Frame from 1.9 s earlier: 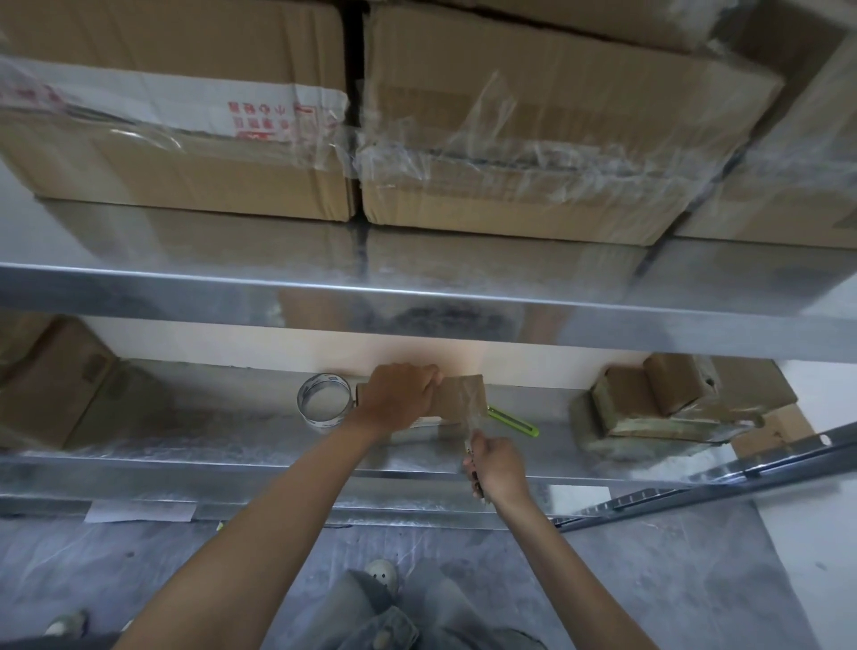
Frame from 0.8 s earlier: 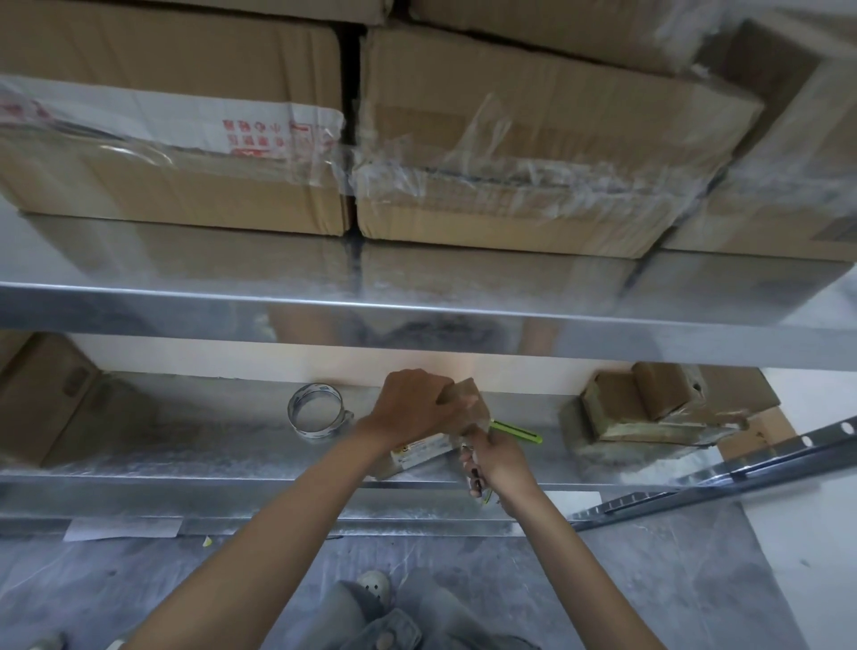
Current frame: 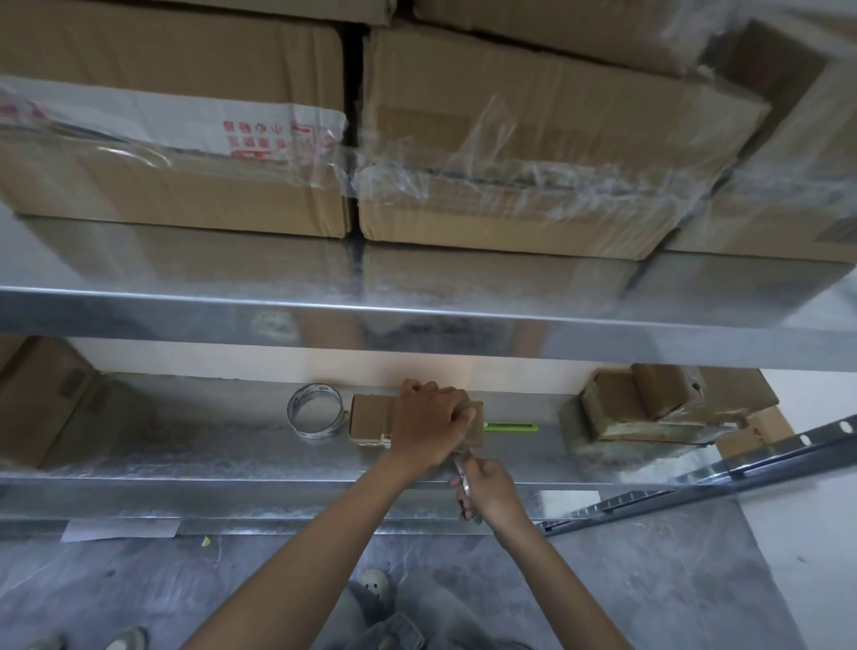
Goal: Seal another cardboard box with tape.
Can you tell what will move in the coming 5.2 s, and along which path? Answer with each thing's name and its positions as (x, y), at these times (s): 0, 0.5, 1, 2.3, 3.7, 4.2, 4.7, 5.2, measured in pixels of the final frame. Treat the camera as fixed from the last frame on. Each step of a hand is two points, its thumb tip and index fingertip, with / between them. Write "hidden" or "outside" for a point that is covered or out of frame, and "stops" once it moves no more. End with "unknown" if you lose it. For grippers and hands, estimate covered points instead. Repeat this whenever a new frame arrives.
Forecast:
small cardboard box with white shipping label: (416, 422) (416, 408) (419, 393) (410, 401) (409, 405) (405, 423) (411, 435) (405, 439)
clear tape roll with white and blue core: (467, 490) (471, 469) (468, 464) (462, 456) (441, 463) (463, 469) (460, 468) (459, 497)
green utility knife: (512, 428) (512, 428) (512, 428) (484, 416) (515, 415) stops
left hand: (468, 399)/(464, 408) (429, 430)/(434, 383) (436, 407)/(460, 347) (420, 418)/(433, 365) (419, 422)/(431, 368) (420, 429)/(431, 373) (417, 405)/(404, 395) (406, 401)/(390, 405)
right hand: (466, 451)/(452, 488) (469, 429)/(452, 466) (471, 419)/(451, 464) (482, 414)/(478, 414) (433, 446)/(430, 461) (466, 443)/(443, 475) (465, 440)/(438, 473) (467, 456)/(447, 492)

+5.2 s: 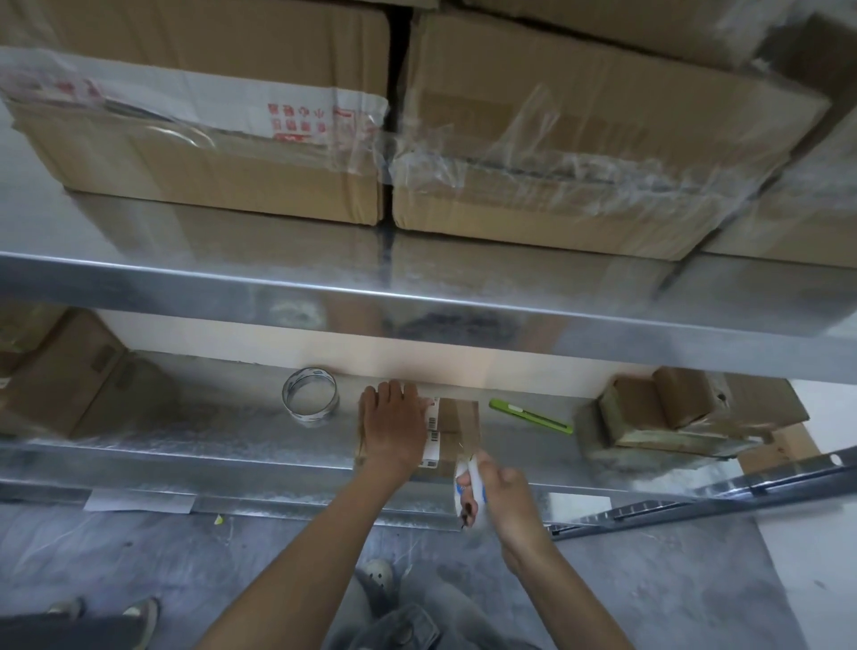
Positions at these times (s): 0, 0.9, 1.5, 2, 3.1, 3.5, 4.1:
small cardboard box with white shipping label: (419, 433) (419, 433) (416, 437) (418, 435) (415, 407) (416, 409) (416, 423)
clear tape roll with white and blue core: (471, 493) (470, 516) (474, 520) (481, 496) (467, 460) (466, 456) (469, 446)
left hand: (422, 395)/(406, 398) (480, 434)/(459, 397) (452, 393)/(455, 395) (440, 448)/(448, 401) (451, 390)/(464, 373) (447, 411)/(469, 369) (438, 405)/(431, 381)
right hand: (481, 452)/(460, 487) (467, 472)/(456, 506) (467, 480)/(458, 510) (481, 445)/(466, 489) (468, 421)/(464, 464) (467, 412)/(461, 463) (474, 426)/(459, 449)

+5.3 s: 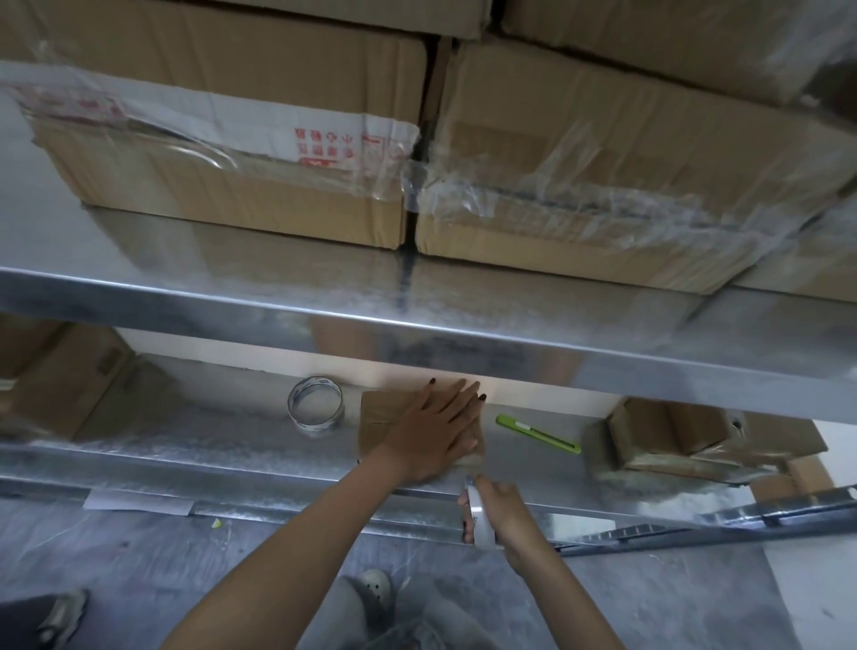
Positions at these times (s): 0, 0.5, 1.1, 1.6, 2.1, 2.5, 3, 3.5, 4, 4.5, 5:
clear tape roll with white and blue core: (478, 516) (460, 503) (471, 497) (465, 496) (447, 513) (448, 518) (450, 520) (448, 519) (445, 518) (425, 515) (438, 516)
green utility knife: (538, 433) (538, 433) (538, 433) (538, 434) (525, 405) (539, 419) (498, 438) (483, 453) (468, 434) (453, 452) (474, 434)
left hand: (473, 438)/(480, 394) (448, 414)/(442, 410) (466, 458)/(463, 458) (464, 452)/(469, 454) (460, 460)/(463, 477) (457, 467)/(460, 475) (456, 470)/(457, 473) (454, 468)/(457, 471) (453, 467)/(454, 469) (445, 475)/(446, 483) (461, 471)/(457, 478)
right hand: (471, 473)/(460, 506) (455, 501)/(448, 518) (489, 458)/(470, 496) (530, 434)/(528, 421) (517, 392)/(504, 413) (521, 390)/(509, 381) (482, 420)/(488, 449) (462, 448)/(472, 458) (468, 437)/(464, 415) (459, 455)/(444, 414) (484, 438)/(484, 436)

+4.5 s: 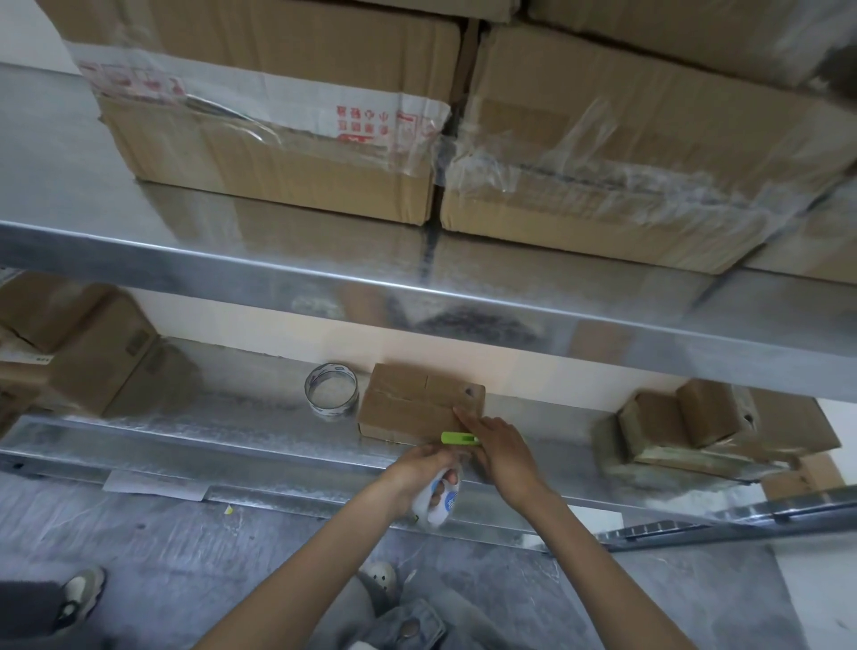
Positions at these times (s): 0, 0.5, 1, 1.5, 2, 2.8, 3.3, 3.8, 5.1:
clear tape roll with white and blue core: (437, 497) (449, 499) (461, 488) (462, 427) (474, 412) (453, 378) (441, 374) (466, 386) (532, 418)
green utility knife: (465, 438) (486, 422) (521, 414) (538, 425) stops
left hand: (457, 461)/(458, 468) (473, 456)/(469, 462) (487, 444)/(489, 451) (482, 413)/(484, 401) (487, 401)/(486, 387) (477, 385)/(459, 349) (478, 380)/(459, 346) (481, 400)/(465, 351) (441, 404)/(427, 398)
right hand: (470, 442)/(456, 402) (496, 425)/(495, 425) (522, 417)/(525, 437) (511, 388)/(504, 381) (481, 385)/(482, 390) (487, 358)/(488, 369) (479, 366)/(486, 374) (466, 397)/(479, 363) (508, 459)/(510, 406)

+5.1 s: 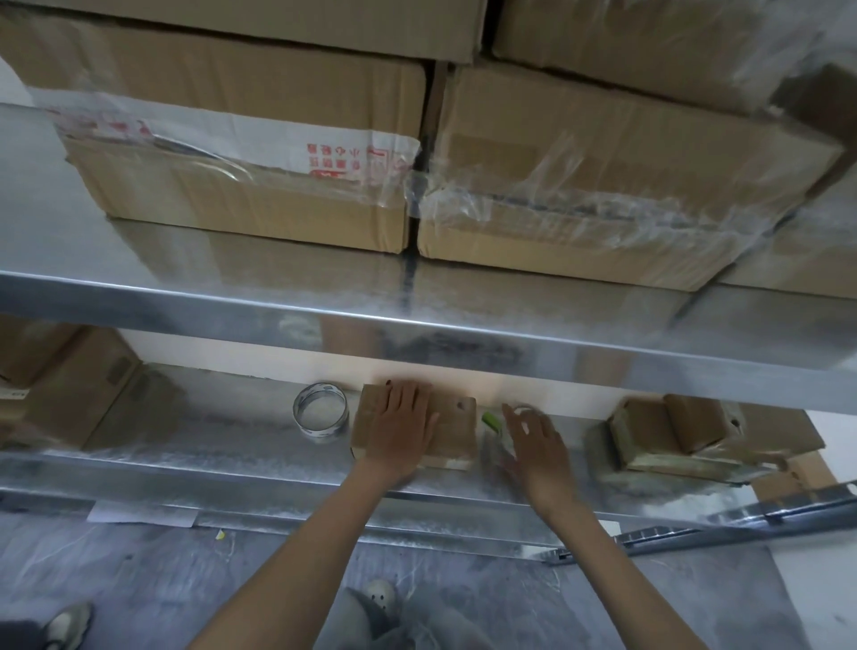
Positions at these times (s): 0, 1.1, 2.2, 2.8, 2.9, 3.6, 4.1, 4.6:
small cardboard box with white shipping label: (414, 425) (422, 455) (422, 425) (415, 455) (415, 454) (424, 450) (419, 449) (416, 430)
left hand: (432, 420)/(418, 415) (445, 470)/(423, 394) (447, 429)/(435, 385) (432, 490)/(429, 419) (433, 488)/(430, 420) (434, 468)/(425, 396) (439, 471)/(426, 396) (407, 410)/(342, 380)
right hand: (501, 472)/(501, 418) (478, 496)/(466, 456) (478, 466)/(468, 421) (507, 525)/(473, 468) (496, 521)/(469, 460) (459, 522)/(466, 437) (448, 471)/(449, 407) (460, 422)/(466, 386)

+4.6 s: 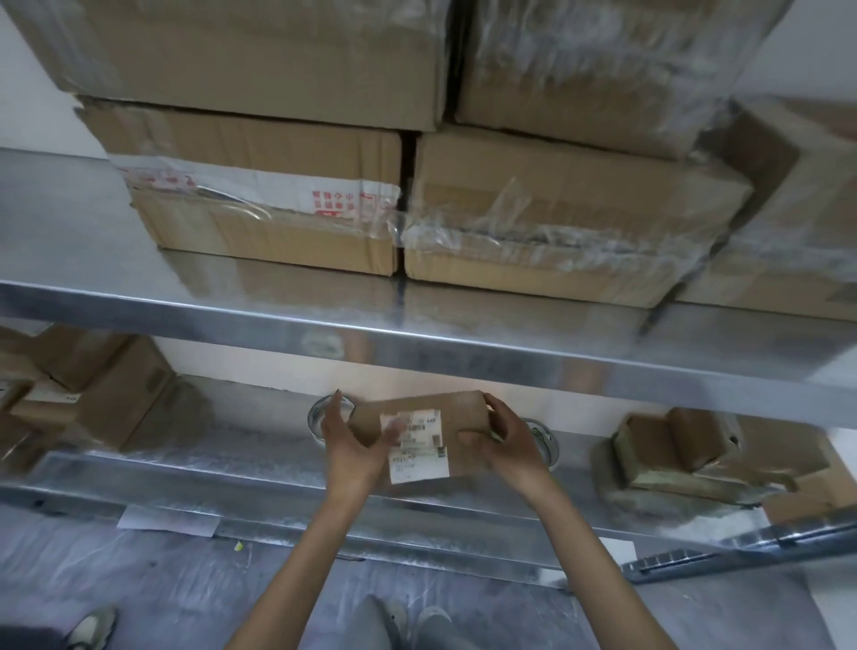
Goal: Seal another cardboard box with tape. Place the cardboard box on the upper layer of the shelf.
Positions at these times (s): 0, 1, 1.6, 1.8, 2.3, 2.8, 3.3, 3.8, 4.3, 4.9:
small cardboard box with white shipping label: (419, 440) (774, 642) outside outside outside stops
small brown cardboard box with a hole: (746, 446) (746, 446) (746, 446) (746, 446) (746, 446) (746, 446) (750, 437) (730, 419) (543, 398) (450, 455)
left hand: (409, 419)/(351, 391) outside/(639, 579) outside outside outside (841, 547)/outside (723, 465)/(702, 443) (684, 391)/(664, 381) (492, 389)/(491, 378) (400, 471)/(419, 452)
right hand: (460, 432)/(467, 399) outside outside outside outside outside (809, 473)/(817, 435) (815, 417)/(826, 398) (604, 421)/(614, 393) (491, 463)/(491, 443)

